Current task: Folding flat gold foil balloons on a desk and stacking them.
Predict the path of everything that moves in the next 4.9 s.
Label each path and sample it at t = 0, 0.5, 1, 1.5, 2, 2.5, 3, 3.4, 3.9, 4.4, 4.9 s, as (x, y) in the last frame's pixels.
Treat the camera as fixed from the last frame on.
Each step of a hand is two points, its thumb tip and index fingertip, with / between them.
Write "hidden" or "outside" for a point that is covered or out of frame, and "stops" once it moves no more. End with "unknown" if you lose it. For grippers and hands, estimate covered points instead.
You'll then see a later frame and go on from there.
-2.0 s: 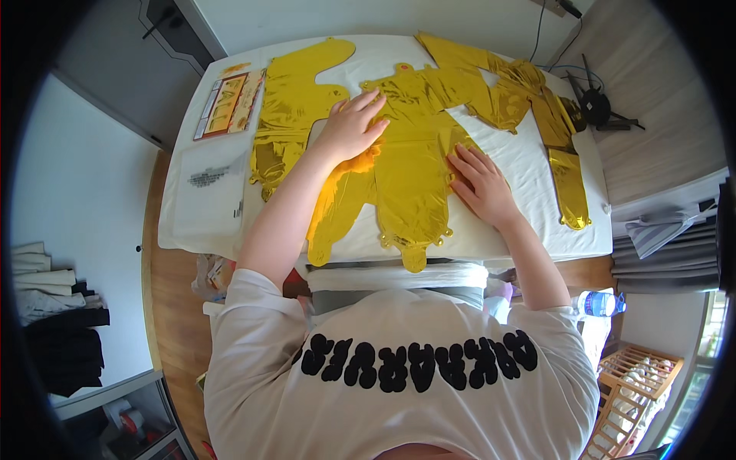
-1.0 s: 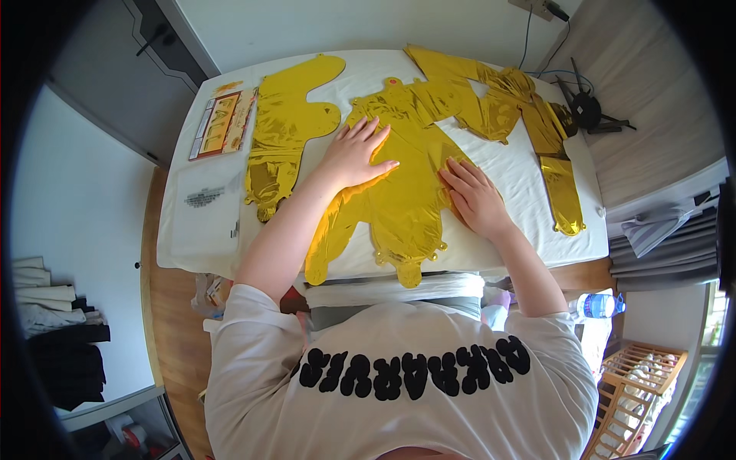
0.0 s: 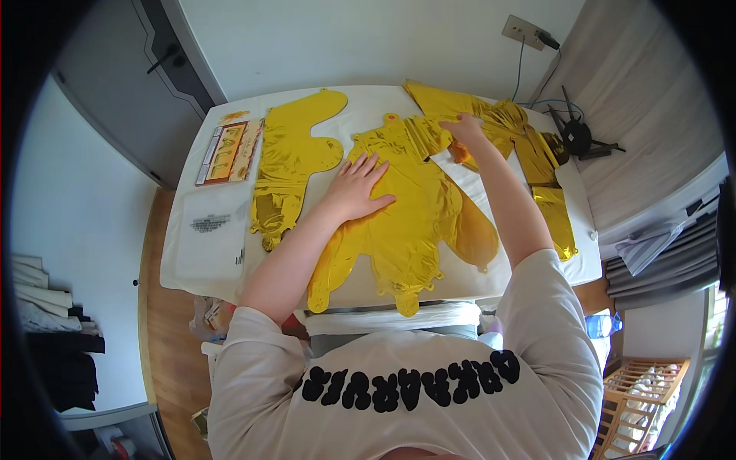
right hand: (438, 121)/(457, 116) (436, 117)/(440, 120) (400, 114)/(399, 110) (414, 131)/(405, 124) (401, 136)/(397, 130) (399, 140)/(397, 129) (393, 145)/(398, 125) (390, 149)/(395, 119) (474, 212)/(484, 213) (439, 222)/(427, 209) (422, 202)/(417, 182)

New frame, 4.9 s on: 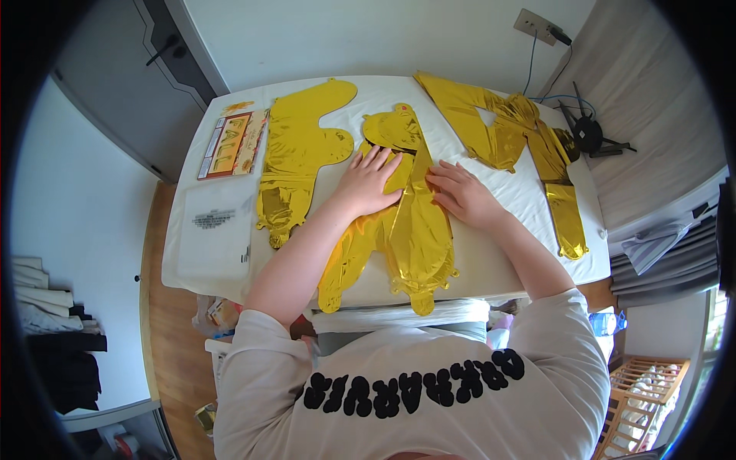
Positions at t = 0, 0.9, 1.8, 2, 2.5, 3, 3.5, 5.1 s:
gold foil balloon with rounded lobes: (407, 200) (403, 206) (394, 203) (393, 200) (385, 194) (385, 195) (387, 198) (394, 200)
right hand: (438, 197)/(433, 176) (418, 200)/(417, 170) (405, 212)/(412, 169) unknown

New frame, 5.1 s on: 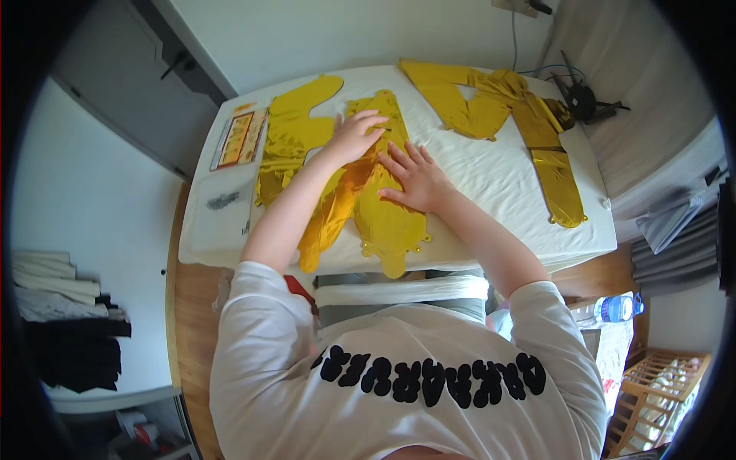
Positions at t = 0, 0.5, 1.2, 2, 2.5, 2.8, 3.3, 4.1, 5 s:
left hand: (379, 128)/(382, 112) (362, 226)/(360, 218) (386, 220)/(371, 198) (374, 241)/(344, 203) (308, 252)/(306, 272) (302, 245)/(302, 253) (384, 224)/(371, 220) (374, 183)/(378, 157) (380, 190)/(385, 160)

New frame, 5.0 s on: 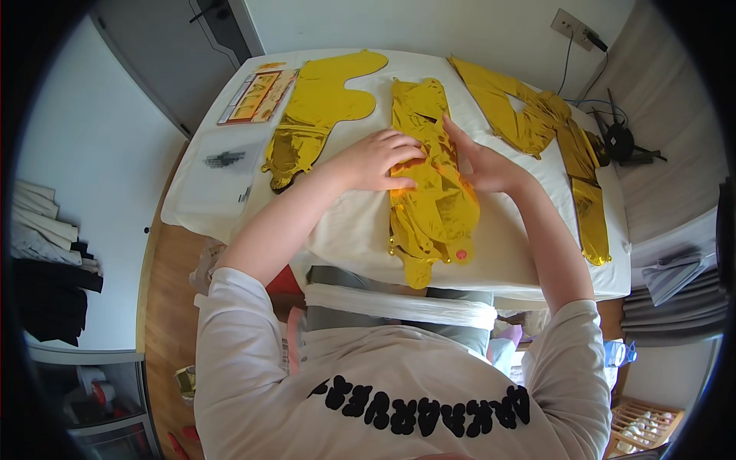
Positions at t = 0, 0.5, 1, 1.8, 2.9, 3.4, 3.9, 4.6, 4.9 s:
left hand: (409, 186)/(420, 154) (410, 191)/(428, 150) (411, 187)/(429, 149) (407, 182)/(431, 152) (406, 177)/(426, 147) (410, 177)/(417, 144) (388, 128)/(387, 115) (390, 131)/(390, 112) (391, 94)/(385, 84)
right hand: (449, 183)/(445, 121) (457, 183)/(448, 123) (458, 181)/(446, 123) (412, 210)/(397, 199) (403, 227)/(395, 218) (399, 223)/(395, 215) (397, 221)/(389, 209) stops

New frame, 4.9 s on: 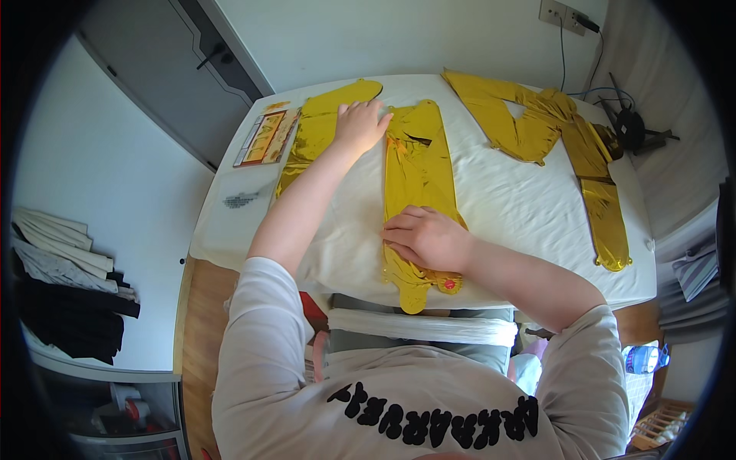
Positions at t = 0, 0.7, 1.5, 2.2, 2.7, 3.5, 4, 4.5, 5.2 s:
left hand: (390, 120)/(383, 111) (388, 148)/(384, 134) (389, 169)/(390, 137) (394, 169)/(388, 129) (396, 202)/(402, 162) (396, 213)/(405, 160) (403, 196)/(406, 159) (421, 201)/(429, 164) (429, 218)/(434, 170)
right hand: (398, 249)/(389, 238) (398, 248)/(387, 237) (396, 250)/(386, 238) (399, 248)/(388, 237) (400, 250)/(388, 239) (405, 249)/(385, 237) (412, 244)/(388, 235) (405, 252)/(385, 237) (454, 183)/(450, 158)

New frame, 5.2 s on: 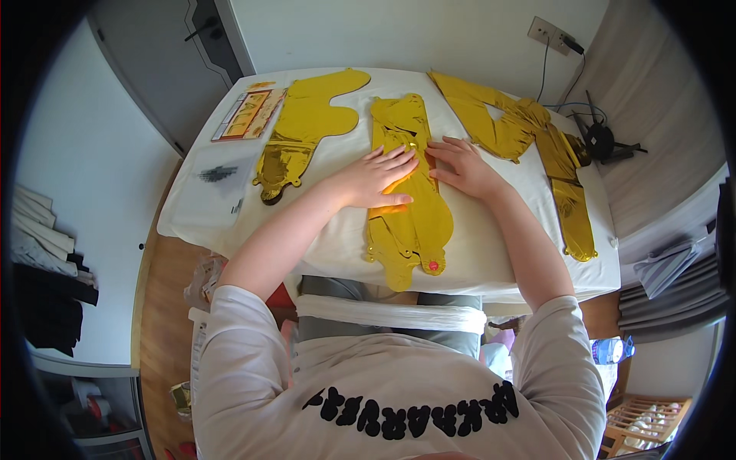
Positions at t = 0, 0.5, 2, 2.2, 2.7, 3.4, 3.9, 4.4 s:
left hand: (408, 204)/(415, 160) (408, 216)/(420, 172) (403, 230)/(425, 175) (403, 227)/(424, 171) (391, 218)/(423, 171) (409, 225)/(425, 172) stops
right hand: (434, 173)/(430, 151) (431, 183)/(431, 151) (420, 208)/(410, 198) (425, 216)/(415, 203) (425, 221)/(424, 213) (420, 233)/(418, 214) (415, 251)/(415, 193) (425, 240)/(428, 191)

